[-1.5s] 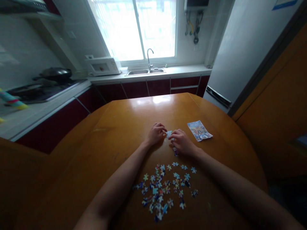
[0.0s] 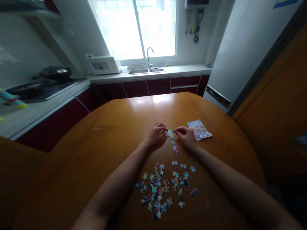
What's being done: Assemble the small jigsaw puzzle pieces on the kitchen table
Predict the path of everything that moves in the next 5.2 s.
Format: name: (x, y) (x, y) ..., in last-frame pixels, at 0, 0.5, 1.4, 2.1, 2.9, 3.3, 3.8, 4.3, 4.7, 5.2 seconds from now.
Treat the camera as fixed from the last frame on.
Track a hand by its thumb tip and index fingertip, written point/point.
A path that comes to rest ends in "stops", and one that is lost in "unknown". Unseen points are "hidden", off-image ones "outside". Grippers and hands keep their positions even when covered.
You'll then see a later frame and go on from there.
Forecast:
left hand: (165, 132)/(168, 133) (171, 134)/(172, 132) (170, 134)/(171, 130) (170, 134)/(171, 132) (171, 136)/(172, 134) (170, 136)/(172, 134) (168, 136)/(169, 135) (170, 139)/(170, 139) (169, 139)/(171, 140) (165, 134)/(168, 136)
right hand: (175, 132)/(175, 132) (174, 132)/(174, 133) (174, 134)/(173, 133) (174, 134)/(173, 134) (173, 135)/(173, 134) (173, 135)/(172, 134) (175, 135)/(172, 134) (174, 137)/(171, 137) stops

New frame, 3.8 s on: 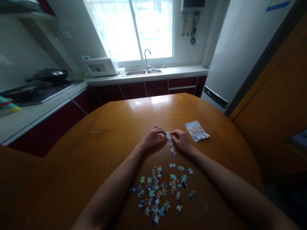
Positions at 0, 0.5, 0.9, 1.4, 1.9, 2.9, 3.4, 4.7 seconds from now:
left hand: (165, 138)/(166, 137) (167, 141)/(168, 141) (167, 141)/(168, 142) (162, 136)/(166, 138) (162, 137)/(166, 140) (159, 136)/(165, 139) (163, 137)/(167, 140) (165, 137)/(167, 141)
right hand: (173, 136)/(170, 136) (172, 139)/(169, 139) (172, 139)/(169, 140) (172, 139)/(169, 140) (173, 138)/(170, 137) (174, 135)/(171, 135) (174, 136)/(171, 137) (172, 139)/(167, 142)

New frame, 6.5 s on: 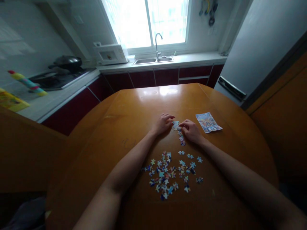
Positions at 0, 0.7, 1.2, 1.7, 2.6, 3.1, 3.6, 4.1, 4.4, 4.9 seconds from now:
right hand: (183, 127)/(179, 127) (182, 127)/(179, 128) (183, 128)/(179, 128) (183, 128)/(179, 128) (182, 127)/(179, 127) (183, 127)/(179, 128) (183, 128)/(179, 128) (182, 128)/(178, 128) (183, 128)/(178, 128) (174, 173)/(173, 177)

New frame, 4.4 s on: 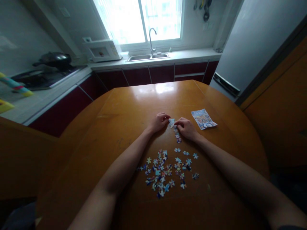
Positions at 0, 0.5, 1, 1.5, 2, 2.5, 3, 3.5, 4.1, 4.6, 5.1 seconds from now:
left hand: (167, 120)/(170, 119) (167, 120)/(170, 118) (167, 119)/(170, 119) (167, 119)/(170, 119) (166, 118)/(170, 117) (169, 119)/(173, 119) (150, 142)/(152, 142) (162, 174)/(164, 174) (153, 149)/(153, 151) (151, 145)/(150, 146) (150, 145)/(150, 147)
right hand: (178, 125)/(174, 126) (169, 171)/(169, 175) (170, 180)/(171, 182) (166, 158)/(173, 160) (181, 120)/(181, 125) stops

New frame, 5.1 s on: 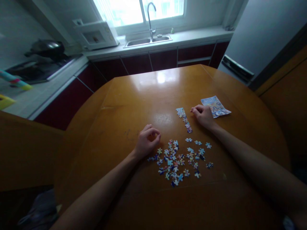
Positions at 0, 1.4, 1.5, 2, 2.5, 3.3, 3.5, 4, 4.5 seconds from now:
left hand: (160, 135)/(159, 137) (164, 140)/(169, 143) (163, 139)/(168, 142) (162, 138)/(167, 141) (162, 136)/(164, 137) (164, 136)/(165, 137) (165, 138)/(166, 138) (167, 140)/(167, 140) (165, 137)/(166, 138)

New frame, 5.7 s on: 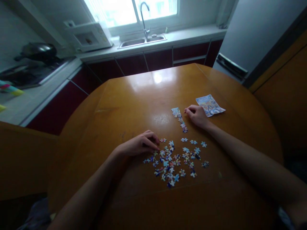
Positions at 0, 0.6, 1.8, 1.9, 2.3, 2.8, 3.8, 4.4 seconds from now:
multicolored jigsaw piece: (177, 157) (177, 157) (177, 157) (177, 157) (177, 157) (178, 156) (179, 114) (175, 116)
left hand: (155, 152)/(161, 153) (156, 147)/(153, 147) (147, 130)/(150, 136) (147, 130)/(150, 136) (148, 130)/(150, 136) (148, 130)/(150, 136) (177, 116)/(178, 116) (174, 118)/(175, 117)
right hand: (186, 110)/(186, 114) (185, 109)/(186, 114) (186, 109)/(186, 114) (186, 109)/(186, 113) (184, 141)/(183, 145) (183, 153)/(183, 157) (180, 112)/(181, 109) (185, 113)/(181, 114)

